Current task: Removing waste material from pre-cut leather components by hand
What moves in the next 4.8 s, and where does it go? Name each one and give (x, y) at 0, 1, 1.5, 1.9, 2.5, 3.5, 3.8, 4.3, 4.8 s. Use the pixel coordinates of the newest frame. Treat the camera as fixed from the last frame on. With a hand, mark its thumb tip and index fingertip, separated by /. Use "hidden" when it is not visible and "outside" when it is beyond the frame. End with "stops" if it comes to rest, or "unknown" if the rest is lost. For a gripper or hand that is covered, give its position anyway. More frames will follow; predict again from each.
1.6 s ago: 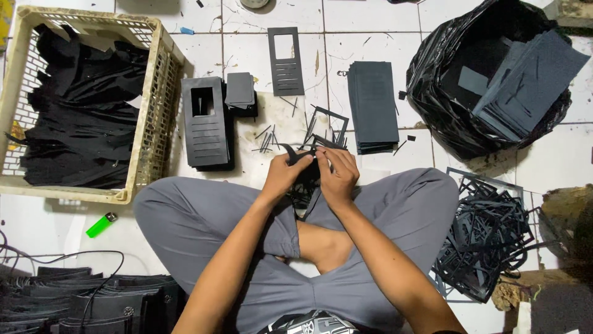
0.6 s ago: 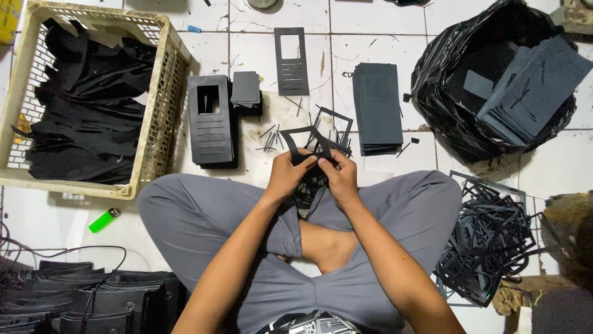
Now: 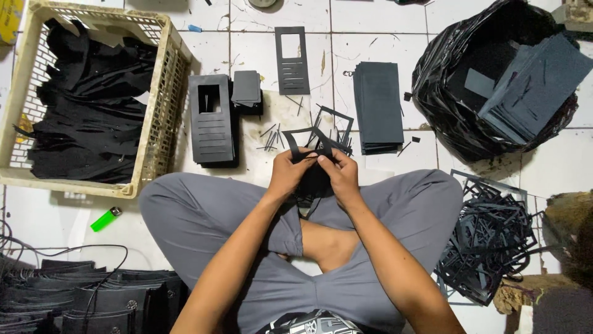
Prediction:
left hand: (320, 158)/(315, 154) (316, 157)/(318, 156) (309, 148)/(310, 150) (304, 145)/(307, 145) (309, 153)/(311, 158) (312, 151)/(311, 153) (305, 149)/(308, 155) (305, 155)/(308, 157) (300, 149)/(306, 152)

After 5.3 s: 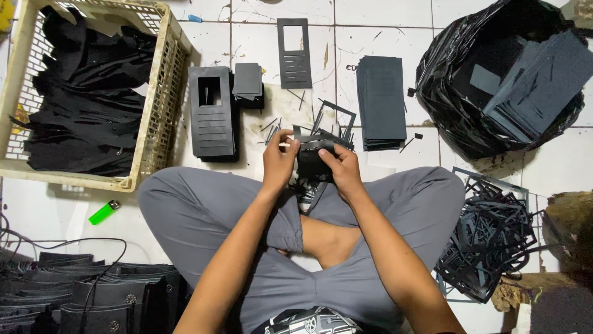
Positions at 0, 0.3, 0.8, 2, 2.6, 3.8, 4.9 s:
left hand: (298, 141)/(293, 133) (300, 142)/(300, 133) (312, 151)/(310, 153) (309, 149)/(309, 152) (315, 150)/(315, 153) (314, 147)/(313, 152) (309, 148)/(309, 153)

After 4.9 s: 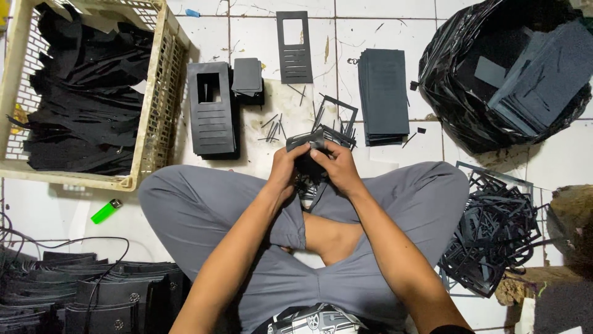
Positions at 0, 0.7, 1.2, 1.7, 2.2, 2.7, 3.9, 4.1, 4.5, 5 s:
black slotted leather panel with window: (309, 150) (311, 152) (315, 149) (316, 146) (321, 148) (314, 145) (313, 143) (313, 143) (310, 145) (315, 139)
left hand: (307, 144)/(307, 149) (300, 144)/(298, 151) (315, 143)/(313, 142) (313, 146)/(312, 146) (315, 148)/(317, 146) (289, 140)/(297, 147) (312, 151)/(310, 150) (311, 151)/(310, 149) (301, 139)/(303, 140) (304, 144)/(304, 150)
right hand: (310, 153)/(309, 149) (319, 148)/(317, 146) (320, 148)/(317, 149) (318, 149)/(315, 153) (328, 143)/(326, 145) (328, 142)/(327, 141) (317, 150)/(317, 151) (319, 151)/(318, 152) (335, 139)/(331, 141) (327, 146)/(324, 145)

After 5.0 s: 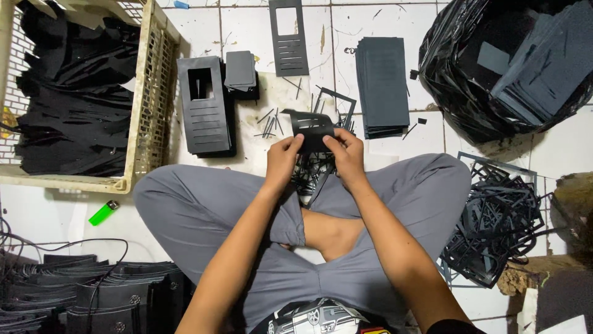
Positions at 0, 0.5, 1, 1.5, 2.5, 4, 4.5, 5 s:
black slotted leather panel with window: (312, 132) (312, 142) (310, 140) (312, 145) (313, 147) (312, 145) (311, 148) (309, 144)
left hand: (301, 138)/(302, 143) (314, 140)/(312, 139) (308, 140)/(307, 142) (307, 141)/(311, 146) (307, 144)/(310, 148) (310, 143)/(309, 143) (298, 134)/(301, 133) (282, 138)/(284, 126)
right hand: (325, 138)/(322, 138) (317, 144)/(315, 145) (311, 144)/(314, 144) (311, 147)/(311, 145) (310, 152)/(310, 154) (317, 143)/(315, 142) (323, 137)/(322, 142) (322, 140)/(320, 138)

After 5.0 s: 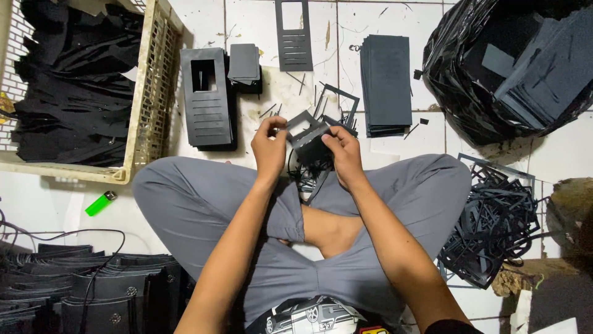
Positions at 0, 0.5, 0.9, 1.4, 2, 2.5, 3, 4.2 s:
black slotted leather panel with window: (310, 141) (316, 134) (317, 135) (313, 138) (319, 136) (320, 135) (322, 132) (316, 135)
left hand: (283, 134)/(286, 122) (313, 136)/(312, 130) (313, 139)/(310, 138) (307, 135)/(310, 145) (311, 140)/(310, 142) (305, 136)/(312, 145) (307, 134)/(313, 129) (319, 142)/(314, 140)
right hand: (324, 137)/(322, 135) (320, 141)/(322, 127) (318, 140)/(324, 126) (311, 144)/(310, 141) (327, 136)/(324, 133) (310, 145)/(309, 143) (317, 143)/(316, 133) (319, 136)/(315, 137)

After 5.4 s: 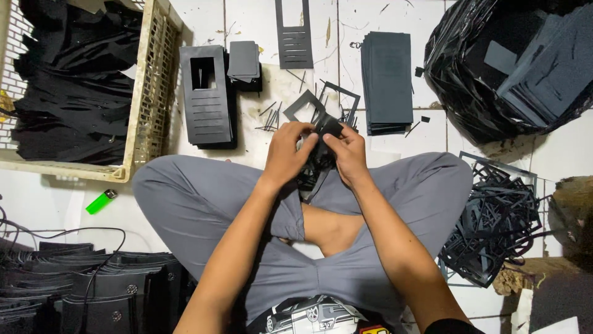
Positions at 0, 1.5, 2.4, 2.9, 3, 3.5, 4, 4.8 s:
black slotted leather panel with window: (319, 127) (314, 135) (314, 135) (311, 138) (311, 138) (310, 134) (311, 139) (311, 128)
left hand: (314, 137)/(314, 130) (308, 134)/(312, 139) (312, 140)/(314, 142) (313, 142)/(315, 146) (312, 143)/(314, 148) (312, 136)/(311, 139) (309, 144)/(310, 148) (308, 132)/(309, 132)
right hand: (325, 137)/(326, 126) (315, 141)/(316, 141) (318, 141)/(316, 142) (313, 146)/(311, 148) (313, 147)/(311, 149) (313, 145)/(312, 138) (314, 153)/(312, 152) (320, 137)/(316, 138)

